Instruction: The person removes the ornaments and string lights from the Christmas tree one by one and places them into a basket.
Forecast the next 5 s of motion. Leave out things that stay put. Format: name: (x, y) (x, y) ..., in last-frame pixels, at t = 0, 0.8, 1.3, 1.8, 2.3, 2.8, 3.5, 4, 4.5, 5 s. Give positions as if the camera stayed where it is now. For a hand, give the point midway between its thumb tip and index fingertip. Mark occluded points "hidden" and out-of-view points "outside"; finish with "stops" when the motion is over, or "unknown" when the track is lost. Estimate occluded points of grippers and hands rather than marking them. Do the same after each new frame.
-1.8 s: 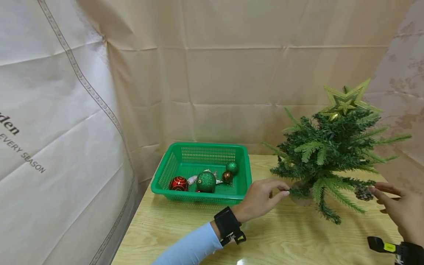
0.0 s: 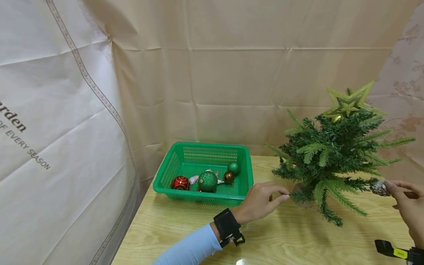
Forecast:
frosted pine cone ornament: (380, 188) (386, 192) (387, 211) (367, 232) (332, 236) (314, 237) (289, 224) (278, 213) (272, 209) (269, 204)
left hand: (289, 196) (288, 197) (283, 196) (279, 195) (275, 194) (271, 193) (267, 194) (271, 203) stops
right hand: (388, 182) (395, 186) (393, 201) (368, 221) (331, 225) (315, 229) (289, 218) (278, 209) (272, 205) (269, 201)

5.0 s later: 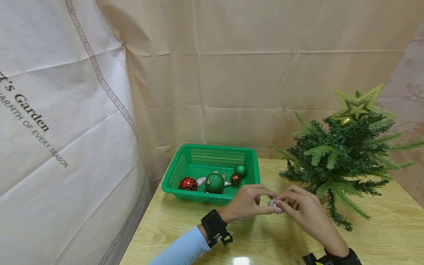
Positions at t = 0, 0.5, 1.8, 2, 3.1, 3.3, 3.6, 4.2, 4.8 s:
frosted pine cone ornament: (276, 206) (274, 202) (260, 184) (260, 183) (244, 178) (241, 178) (239, 178) (233, 178) (227, 177)
left hand: (277, 205) (276, 200) (260, 182) (260, 181) (245, 176) (243, 176) (240, 176) (234, 175) (227, 173)
right hand: (276, 203) (277, 198) (253, 201) stops

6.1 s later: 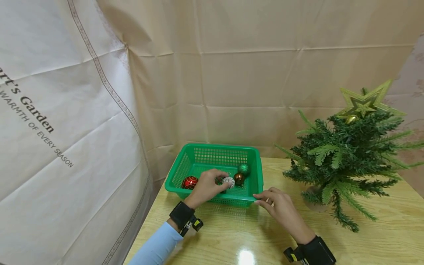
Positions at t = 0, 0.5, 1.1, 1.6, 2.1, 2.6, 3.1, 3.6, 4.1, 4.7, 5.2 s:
frosted pine cone ornament: (228, 183) (229, 187) (228, 187) (228, 187) (227, 187) (226, 187) (244, 191) hidden hidden hidden hidden
left hand: (231, 180) (233, 186) (233, 186) (232, 187) (232, 186) (231, 187) (231, 185) (269, 172) (318, 159) (322, 167) (321, 167)
right hand: (255, 201) (255, 201) (255, 201) (255, 200) (255, 200) (255, 201) (255, 201) (286, 185) (373, 143) (401, 109) (397, 110)

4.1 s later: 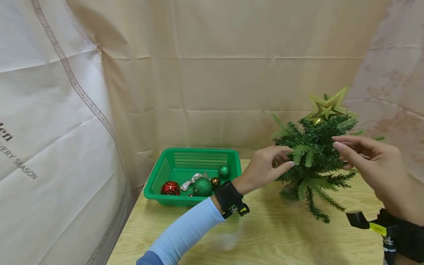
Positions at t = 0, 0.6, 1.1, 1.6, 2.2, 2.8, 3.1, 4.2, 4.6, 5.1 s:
gold star tree topper: (326, 111) (326, 111) (327, 111) (327, 111) (335, 99) (328, 99) (322, 100) (308, 112) (295, 120) (284, 128)
left hand: (294, 158) (298, 165) (296, 165) (296, 166) (294, 166) (293, 166) (292, 166) (277, 155) (267, 145) (263, 145)
right hand: (338, 142) (355, 112) (352, 113) (352, 113) (362, 102) (354, 102) (349, 105) (336, 116) (323, 123) (312, 128)

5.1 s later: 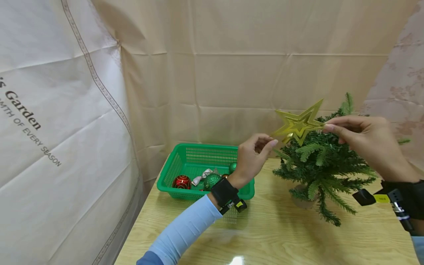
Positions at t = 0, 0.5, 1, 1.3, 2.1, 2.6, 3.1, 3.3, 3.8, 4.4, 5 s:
gold star tree topper: (298, 126) (291, 133) (287, 134) (279, 136) (264, 139) (261, 141) (261, 142) (258, 145) (251, 150) (245, 152) (242, 154)
left hand: (275, 142) (275, 145) (270, 145) (264, 148) (249, 151) (248, 152) (247, 154) (244, 156) (238, 159) (235, 161) (232, 162)
right hand: (327, 127) (320, 132) (319, 132) (329, 131) (253, 195) (249, 198) stops

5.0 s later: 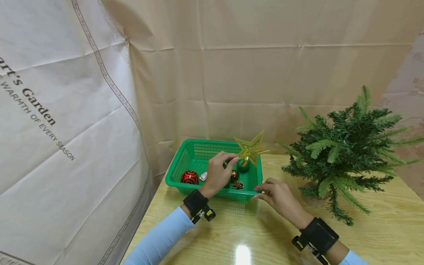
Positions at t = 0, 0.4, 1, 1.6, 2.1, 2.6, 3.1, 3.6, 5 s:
gold star tree topper: (250, 150) (247, 152) (244, 155) (241, 158) (238, 160) (236, 163) (234, 166) (233, 173) (229, 182)
left hand: (239, 159) (236, 159) (232, 163) (230, 166) (226, 168) (223, 169) (221, 171) (221, 173) (219, 177)

